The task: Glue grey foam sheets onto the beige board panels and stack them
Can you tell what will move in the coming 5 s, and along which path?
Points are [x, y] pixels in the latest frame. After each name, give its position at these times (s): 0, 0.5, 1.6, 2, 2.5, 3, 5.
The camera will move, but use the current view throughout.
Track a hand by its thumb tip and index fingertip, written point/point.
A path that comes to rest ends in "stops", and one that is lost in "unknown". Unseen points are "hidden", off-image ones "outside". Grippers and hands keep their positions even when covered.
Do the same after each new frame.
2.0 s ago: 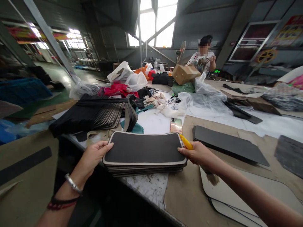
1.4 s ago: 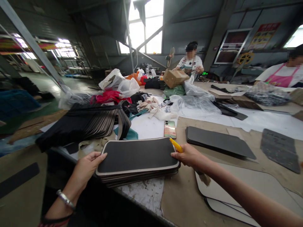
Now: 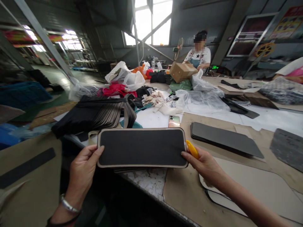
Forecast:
yellow-handled glue brush: [197, 157] [196, 154] [189, 144] [188, 146] [192, 149] [256, 171] outside
left hand: [105, 147]/[101, 146] [106, 146]/[105, 146] [109, 142]/[109, 143] [113, 142]/[111, 143] [112, 145]/[107, 145] [172, 196]/[173, 193] unknown
right hand: [184, 153]/[182, 155] [182, 151]/[181, 153] [174, 143]/[178, 149] [175, 142]/[181, 148] [179, 144]/[184, 151] [251, 153]/[240, 163] outside

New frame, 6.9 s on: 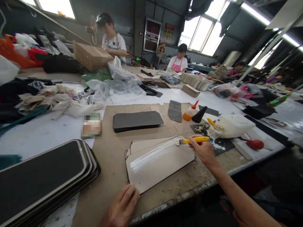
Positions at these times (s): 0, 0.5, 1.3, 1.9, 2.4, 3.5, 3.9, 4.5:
yellow-handled glue brush: [192, 141] [180, 162] [209, 159] [178, 180] [155, 179] [171, 165] [179, 146] [178, 173]
left hand: [130, 204]/[140, 192] [132, 204]/[138, 195] [134, 205]/[140, 199] [132, 204]/[137, 199] [130, 203]/[136, 195] [130, 203]/[134, 196] [134, 201]/[136, 196] [131, 201]/[132, 192]
right hand: [190, 138]/[190, 139] [177, 162]/[175, 160] [206, 156]/[206, 156] [173, 181]/[171, 178] [149, 180]/[146, 179] [167, 167]/[165, 165] [176, 146]/[176, 146] [173, 175]/[170, 174]

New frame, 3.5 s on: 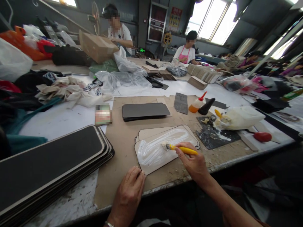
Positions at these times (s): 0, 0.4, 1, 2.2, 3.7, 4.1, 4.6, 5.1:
yellow-handled glue brush: [179, 149] [186, 134] [186, 155] [203, 144] [160, 113] [160, 113] [170, 100] [185, 150]
beige board panel: [167, 148] [164, 149] [170, 148] [166, 149] [169, 140] stops
grey foam sheet: [146, 110] [146, 110] [146, 110] [146, 110] [146, 108] [146, 108] [152, 95] [150, 140]
left hand: [143, 179]/[146, 173] [146, 177]/[147, 174] [143, 177]/[143, 171] [135, 181]/[140, 174] [134, 146]/[136, 143] [133, 146]/[135, 143] [137, 142]/[136, 138] [140, 142]/[136, 134]
right hand: [175, 150]/[173, 149] [184, 133]/[183, 134] [181, 157]/[178, 156] [202, 144]/[200, 144] [154, 115]/[154, 116] [154, 114]/[153, 117] [160, 100]/[161, 100] [174, 146]/[170, 145]

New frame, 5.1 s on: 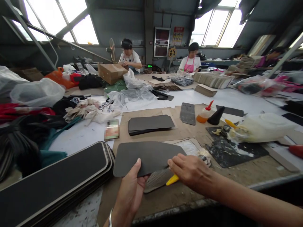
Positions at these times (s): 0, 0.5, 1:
yellow-handled glue brush: [186, 170] [238, 205] [215, 162]
grey foam sheet: [149, 158] [168, 188] [174, 170]
left hand: [140, 159]/[137, 150] [146, 187]/[140, 174] [145, 181]/[141, 190]
right hand: [173, 165]/[171, 163] [208, 181]/[206, 186] [202, 158]/[203, 161]

